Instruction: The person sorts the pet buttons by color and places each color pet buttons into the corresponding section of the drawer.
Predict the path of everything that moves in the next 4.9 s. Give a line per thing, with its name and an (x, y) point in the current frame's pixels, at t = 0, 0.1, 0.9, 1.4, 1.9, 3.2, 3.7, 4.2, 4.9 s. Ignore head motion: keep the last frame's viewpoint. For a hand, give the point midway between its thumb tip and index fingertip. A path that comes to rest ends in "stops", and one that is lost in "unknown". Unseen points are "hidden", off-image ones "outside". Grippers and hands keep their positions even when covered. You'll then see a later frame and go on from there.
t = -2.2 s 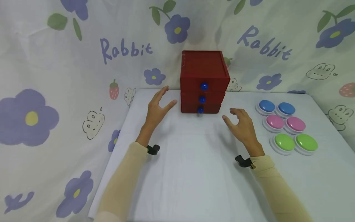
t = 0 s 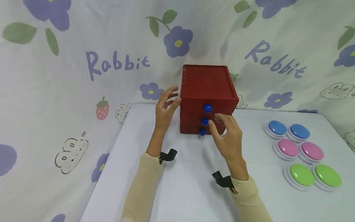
red drawer with blue knob: (209, 106) (209, 106) (209, 105) (209, 106) (209, 109) (210, 115) stops
right hand: (207, 120) (206, 118) (203, 113) (204, 113) (204, 118) (205, 127) (205, 132) (205, 134) (205, 136)

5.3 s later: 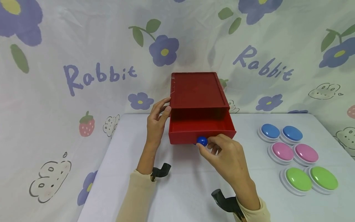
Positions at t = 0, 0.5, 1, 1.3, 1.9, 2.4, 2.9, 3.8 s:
red drawer with blue knob: (201, 126) (202, 128) (202, 129) (203, 130) (202, 132) (203, 133) (204, 135) (203, 137)
right hand: (197, 148) (198, 151) (198, 154) (198, 155) (199, 158) (200, 163) (200, 168) (235, 172)

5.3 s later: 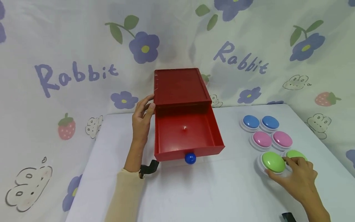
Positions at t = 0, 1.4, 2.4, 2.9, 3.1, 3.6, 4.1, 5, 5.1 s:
green pet button: (273, 163) (227, 125) (171, 140) stops
right hand: (272, 166) (226, 130) (172, 132) (210, 134) (225, 137) (251, 149) (270, 154) (291, 159) (292, 161)

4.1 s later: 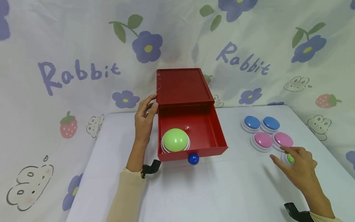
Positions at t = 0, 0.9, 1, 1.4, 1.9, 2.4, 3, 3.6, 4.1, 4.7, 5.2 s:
green pet button: (291, 158) (298, 160) (297, 160) (297, 160) (297, 160) (297, 161) (288, 152) (271, 142) (255, 135) (233, 129) (211, 125)
right hand: (272, 154) (292, 160) (294, 162) (296, 164) (298, 165) (299, 165) (289, 157) (272, 146) (258, 140) (234, 133) (212, 130)

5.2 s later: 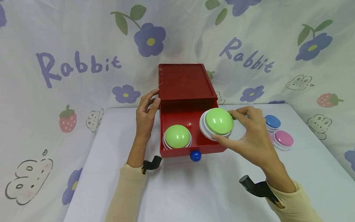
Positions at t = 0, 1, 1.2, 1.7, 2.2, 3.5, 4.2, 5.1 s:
red drawer with blue knob: (193, 129) (193, 129) (193, 129) (192, 129) (192, 126) (190, 123) (191, 122) (190, 115)
green pet button: (217, 123) (207, 131) stops
right hand: (216, 127) (211, 154) (200, 166) (191, 164) (191, 158) (189, 141) (189, 139) (186, 127)

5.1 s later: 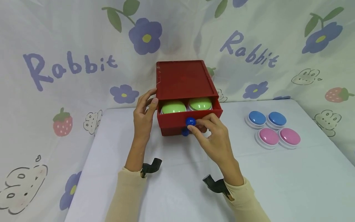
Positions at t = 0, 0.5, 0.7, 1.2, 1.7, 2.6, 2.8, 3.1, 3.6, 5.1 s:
red drawer with blue knob: (189, 115) (188, 110) (188, 108) stops
red drawer with blue knob: (185, 129) (185, 129) (185, 129) (185, 129) (185, 120) (187, 125) (187, 128) (188, 131) (189, 134) (190, 139)
right hand: (186, 128) (185, 119) (185, 116) (184, 113) (181, 126) (183, 139) (183, 143) (183, 149) (186, 158) (205, 167)

